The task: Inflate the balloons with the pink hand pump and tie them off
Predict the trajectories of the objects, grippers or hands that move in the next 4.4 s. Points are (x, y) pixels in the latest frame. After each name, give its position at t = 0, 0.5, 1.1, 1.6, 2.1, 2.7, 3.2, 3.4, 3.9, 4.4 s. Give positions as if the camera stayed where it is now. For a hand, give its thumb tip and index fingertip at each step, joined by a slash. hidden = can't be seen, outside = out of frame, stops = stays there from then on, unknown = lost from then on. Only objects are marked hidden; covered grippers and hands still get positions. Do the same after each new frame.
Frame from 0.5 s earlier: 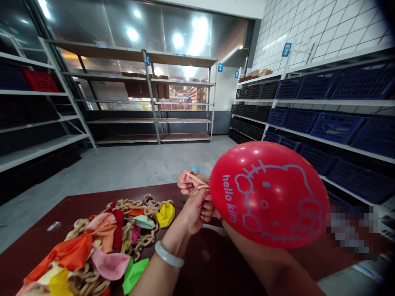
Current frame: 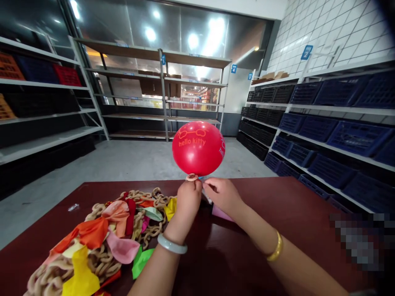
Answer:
red Hello Kitty balloon: (199, 149) (220, 161) (210, 158) (212, 156) (206, 151) (189, 143) (245, 153) (231, 151) (184, 143) (204, 157)
beige tying cord: (193, 178) (194, 182) (193, 176) (194, 175) (188, 176) (194, 180) (204, 181) (197, 180) (172, 175) (187, 176)
left hand: (198, 180)/(201, 186) (202, 184)/(204, 188) (198, 176)/(198, 184) (205, 177)/(200, 186) (192, 176)/(194, 182) (195, 177)/(193, 185) (213, 182)/(206, 193) unknown
right hand: (202, 184)/(202, 192) (192, 176)/(194, 181) (200, 177)/(200, 179) (202, 172)/(203, 177) (200, 186)/(199, 188) (202, 183)/(209, 183) unknown

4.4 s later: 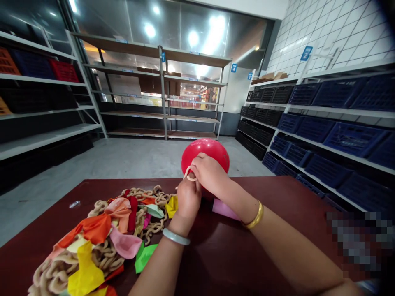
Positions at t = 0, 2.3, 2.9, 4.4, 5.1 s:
red Hello Kitty balloon: (206, 155) (241, 225) (193, 131) (213, 146) (207, 149)
beige tying cord: (189, 173) (189, 170) (173, 165) (206, 186) (205, 181)
right hand: (192, 167)/(194, 174) (204, 161)/(206, 169) (188, 172)/(190, 181) (207, 180)/(206, 182) (211, 179)/(211, 179)

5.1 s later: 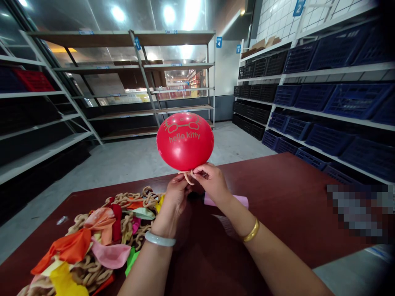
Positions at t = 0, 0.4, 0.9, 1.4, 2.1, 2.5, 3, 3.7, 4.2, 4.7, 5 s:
red Hello Kitty balloon: (185, 141) (177, 140) (180, 149) (181, 146) (188, 153) (191, 154) (195, 152) (188, 148) (187, 147) (185, 147) (182, 143)
beige tying cord: (188, 177) (190, 178) (195, 171) (197, 174) (196, 174) (196, 176) (190, 174) (192, 174) stops
left hand: (194, 176)/(193, 177) (196, 176)/(195, 178) (197, 174)/(197, 178) (198, 174)/(198, 182) (201, 175)/(199, 184) (199, 175)/(199, 184) (195, 173)/(191, 183) stops

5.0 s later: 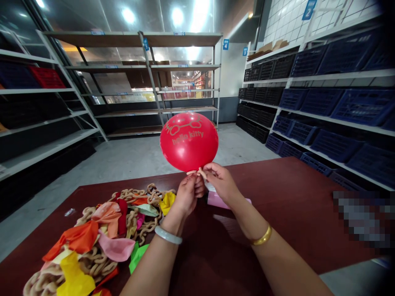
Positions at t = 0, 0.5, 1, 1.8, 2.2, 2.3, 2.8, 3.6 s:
red Hello Kitty balloon: (189, 142) (182, 149) (185, 142) (181, 151) (206, 147) (206, 141) (179, 164) (195, 147)
left hand: (200, 172)/(195, 184) (200, 171)/(196, 182) (195, 171)/(192, 181) (193, 180)/(192, 181) (201, 184)/(194, 185) (201, 183)/(193, 185) (200, 178)/(192, 182) (194, 174)/(190, 179)
right hand: (203, 171)/(203, 175) (199, 176)/(198, 180) (205, 171)/(206, 172) (203, 170)/(200, 170) (201, 179)/(201, 180) (200, 178)/(200, 178) (198, 177)/(197, 178) (202, 176)/(201, 179)

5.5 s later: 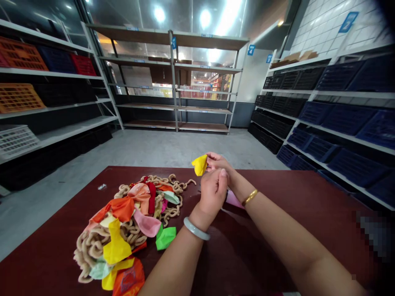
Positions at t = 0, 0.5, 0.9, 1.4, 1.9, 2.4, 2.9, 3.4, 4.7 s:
yellow balloon: hidden (235, 166) (238, 172) (198, 160) (198, 161) (210, 161) (216, 158) (216, 157) (220, 156)
left hand: (224, 171)/(226, 186) (220, 162)/(220, 165) (231, 176)/(228, 175) (194, 161)/(195, 157) (193, 160)/(196, 160) (207, 160)/(210, 162) (210, 160)/(213, 159) (210, 161)/(209, 159) (219, 162)/(217, 159)

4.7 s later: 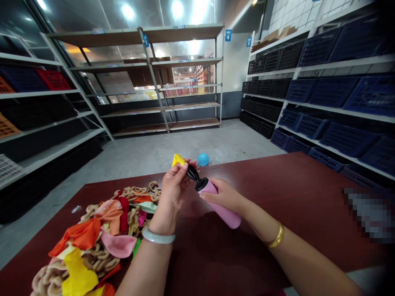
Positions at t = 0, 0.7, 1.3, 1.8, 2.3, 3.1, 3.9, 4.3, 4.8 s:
yellow balloon: (178, 160) (145, 165) (130, 173) (141, 164) (148, 166) (136, 174) (131, 168) (121, 167) (134, 171)
pink hand pump: (215, 199) (186, 183) (197, 184) (197, 182) (198, 177) (198, 178) (204, 177) (215, 174) (202, 178)
left hand: (187, 165)/(188, 161) (154, 163)/(154, 162) (149, 167)/(149, 166) (164, 167)/(164, 163) (158, 163)/(163, 159) (150, 165)/(154, 164) (157, 164)/(160, 165) (153, 164)/(155, 163) (161, 165)/(165, 165)
right hand: (200, 196)/(202, 190) (200, 198)/(198, 177) (215, 184)/(208, 173) (213, 182)/(206, 172) (217, 176)/(206, 171) (216, 177)/(211, 169) (222, 173)/(214, 170) (234, 168)/(224, 167) (220, 174)/(211, 170)

